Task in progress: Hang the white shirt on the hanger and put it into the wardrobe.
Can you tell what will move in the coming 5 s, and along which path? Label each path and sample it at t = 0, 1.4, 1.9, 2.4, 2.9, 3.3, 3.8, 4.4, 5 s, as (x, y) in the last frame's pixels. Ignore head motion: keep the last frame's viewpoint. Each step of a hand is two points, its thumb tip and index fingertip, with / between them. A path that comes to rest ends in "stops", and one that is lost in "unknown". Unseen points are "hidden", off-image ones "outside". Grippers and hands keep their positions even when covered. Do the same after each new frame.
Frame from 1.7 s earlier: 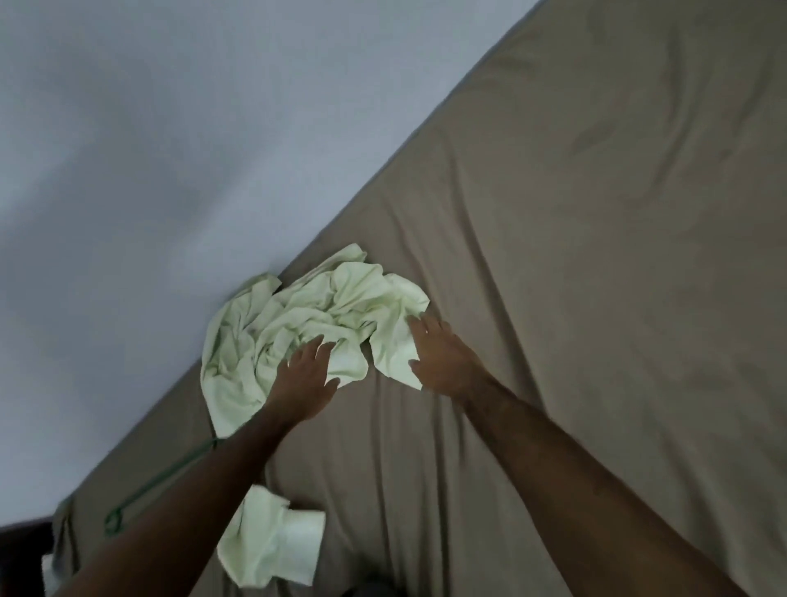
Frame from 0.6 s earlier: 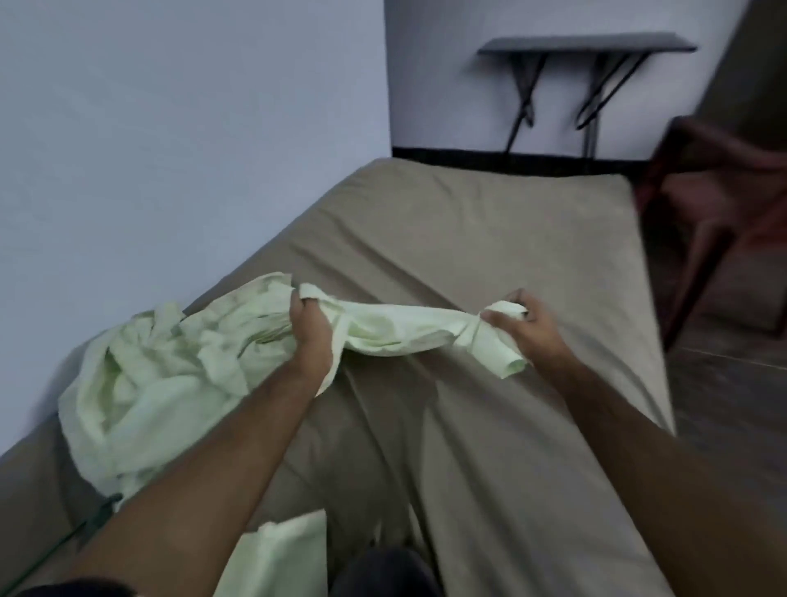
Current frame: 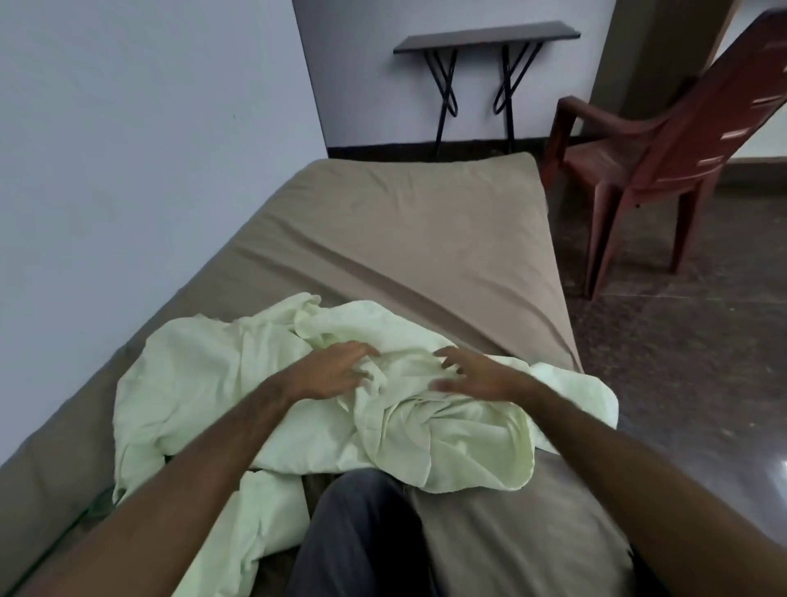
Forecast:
pale greenish-white shirt: (338, 406) (339, 387) (366, 393) (360, 385) (353, 409) (353, 386) (409, 142) outside outside
left hand: (364, 381)/(378, 356) (462, 396)/(466, 371) (365, 363)/(368, 355) (305, 388)/(292, 396) (270, 374)/(259, 358) (281, 202)/(289, 203) outside unknown
right hand: (433, 387)/(437, 360) (488, 359)/(487, 355) (482, 364)/(464, 335) (440, 310)/(431, 302) (454, 368)/(431, 366) (396, 269)/(398, 220) outside unknown

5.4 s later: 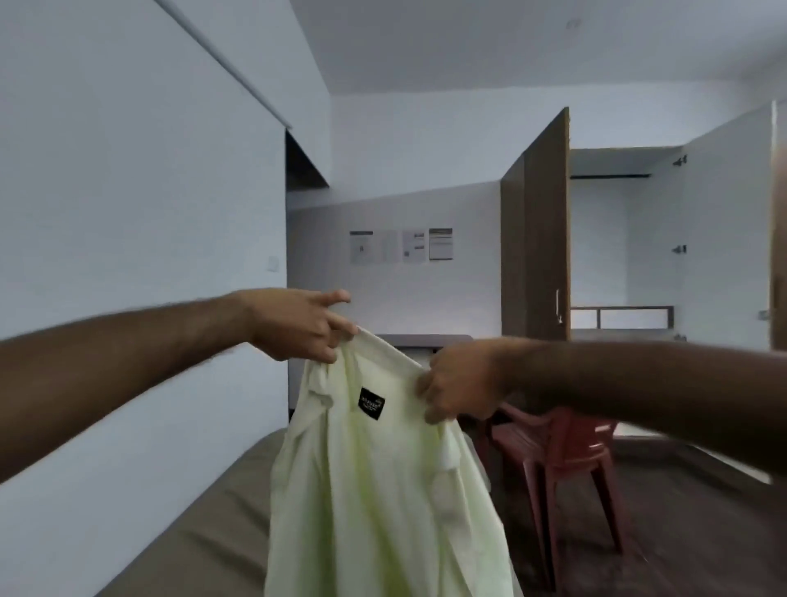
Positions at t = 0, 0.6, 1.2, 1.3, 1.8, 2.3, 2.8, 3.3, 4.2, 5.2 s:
pale greenish-white shirt: (381, 486) (387, 418) (368, 420) (367, 420) (396, 402) (339, 375) (343, 438) (361, 587) outside outside
left hand: (284, 323)/(298, 337) (339, 257)/(331, 259) (366, 269)/(342, 268) (372, 272)/(352, 269) (309, 336)/(319, 330) (184, 211)/(195, 204) (253, 318)/(268, 318) (305, 478)/(307, 462) outside outside
right hand: (465, 397)/(454, 405) (450, 295)/(438, 295) (383, 292)/(375, 237) (384, 295)/(378, 255) (445, 233)/(440, 226) (427, 203)/(434, 183) (414, 320)/(413, 313) (393, 481)/(403, 453) outside/(457, 585) outside

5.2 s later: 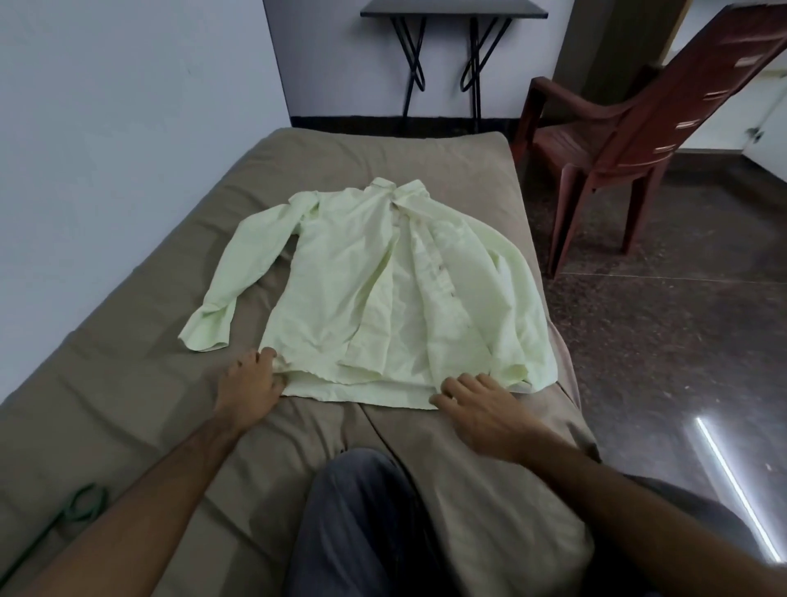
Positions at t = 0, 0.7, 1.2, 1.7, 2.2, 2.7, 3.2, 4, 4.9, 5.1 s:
pale greenish-white shirt: (391, 295) (376, 310) (388, 307) (379, 307) (383, 305) (385, 306) stops
left hand: (278, 381)/(271, 363) (220, 404)/(236, 400) (238, 410)/(262, 388) (195, 402)/(208, 379) (196, 407)/(206, 397) (278, 374)/(287, 365) (419, 394)/(424, 354) (347, 341)/(356, 325) (382, 325)/(380, 322) (377, 325)/(377, 321)
right hand: (461, 420)/(441, 402) (490, 430)/(462, 418) (366, 377)/(320, 351) (390, 378)/(380, 377) (369, 414)/(367, 406) (439, 354)/(436, 328) (486, 338)/(485, 336) (368, 399)/(376, 396) (391, 324)/(396, 328) (393, 320)/(397, 329)

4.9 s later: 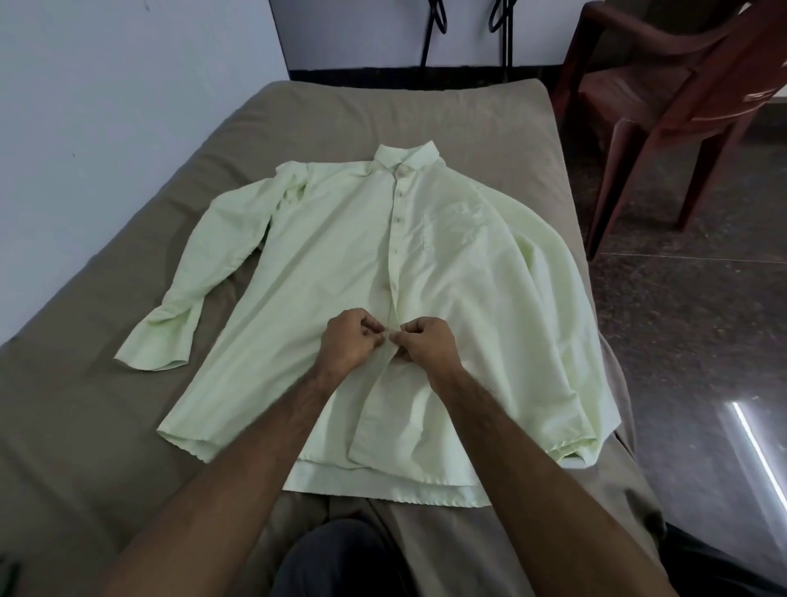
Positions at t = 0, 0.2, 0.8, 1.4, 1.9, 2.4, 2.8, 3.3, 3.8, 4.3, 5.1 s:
pale greenish-white shirt: (393, 314) (393, 312) (390, 315) (386, 312) (385, 312) (381, 322) (377, 328) (377, 326) (376, 331) (381, 323) (386, 324)
left hand: (382, 337)/(380, 332) (376, 335)/(377, 331) (374, 340)/(375, 332) (378, 331)/(371, 332) (377, 338)/(367, 326) (322, 466)/(333, 426) (326, 450)/(307, 456) (225, 463)/(258, 440) (300, 384)/(315, 382) (358, 308)/(372, 295) (380, 299)/(386, 303)
right hand: (392, 337)/(399, 343) (395, 334)/(400, 345) (387, 331)/(383, 336) (379, 339)/(383, 337) (392, 335)/(399, 334) (426, 488)/(417, 430) (391, 464)/(390, 459) (380, 470)/(369, 469) (388, 378)/(380, 379) (386, 309)/(398, 301) (386, 300)/(393, 304)

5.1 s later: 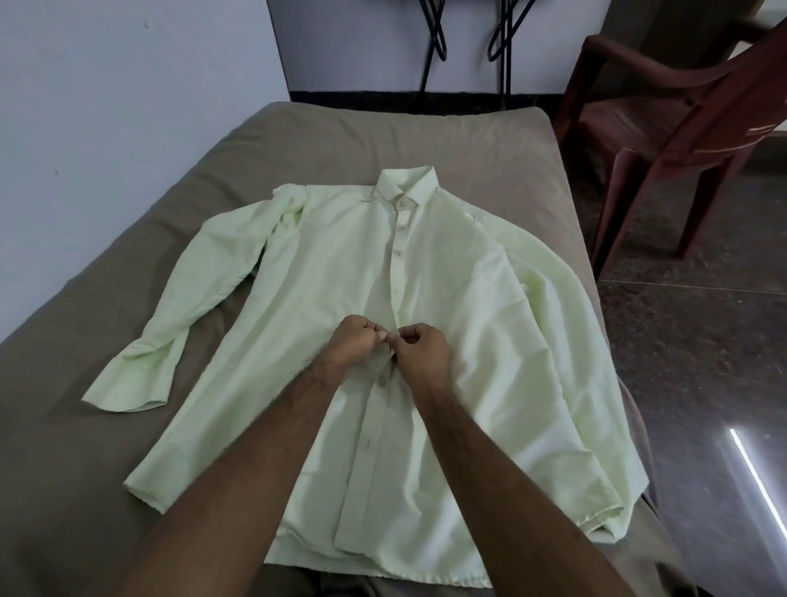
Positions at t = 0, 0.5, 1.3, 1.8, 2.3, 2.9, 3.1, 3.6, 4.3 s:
pale greenish-white shirt: (387, 363) (384, 364) (385, 368) (381, 362) (383, 350) (381, 344) stops
left hand: (381, 333)/(388, 338) (377, 337)/(383, 336) (383, 332)/(380, 316) (361, 306)/(387, 293) (380, 260)/(394, 253) (397, 265)/(395, 254) (403, 265)/(396, 261) (393, 260)/(396, 257) (399, 248)/(394, 258)
right hand: (388, 335)/(395, 339) (395, 341)/(390, 340) (395, 340)/(399, 356) (387, 281)/(404, 294) (399, 281)/(398, 296) (411, 254)/(416, 259) (412, 263)/(416, 267) (400, 255)/(409, 259) (407, 258)/(397, 265)

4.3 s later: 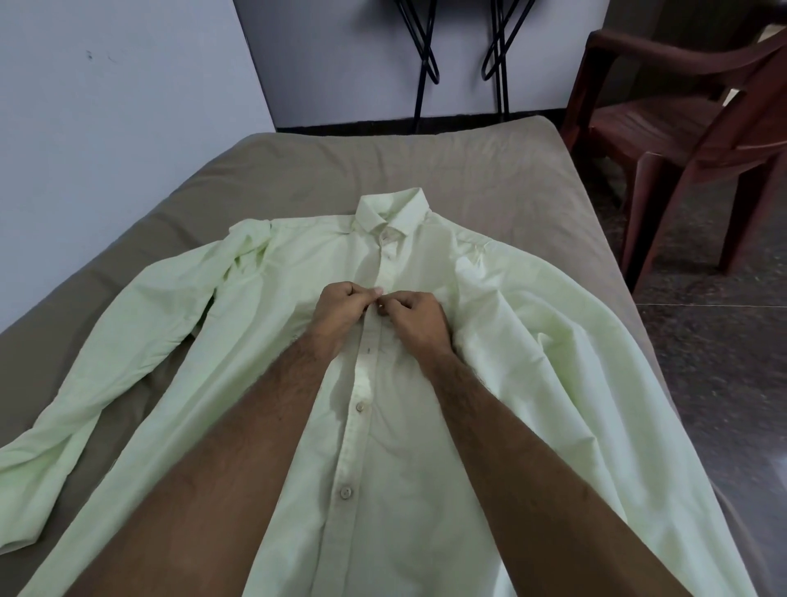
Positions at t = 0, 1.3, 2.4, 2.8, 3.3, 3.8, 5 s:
pale greenish-white shirt: (363, 416) (367, 409) (378, 415) (378, 415) (378, 415) (378, 415) (379, 333)
green plastic hanger: hidden hidden hidden hidden (225, 446) (426, 239) (372, 195)
left hand: (380, 289)/(375, 302) (386, 281)/(385, 269) unknown
right hand: (389, 302)/(377, 311) (404, 271)/(410, 277) unknown

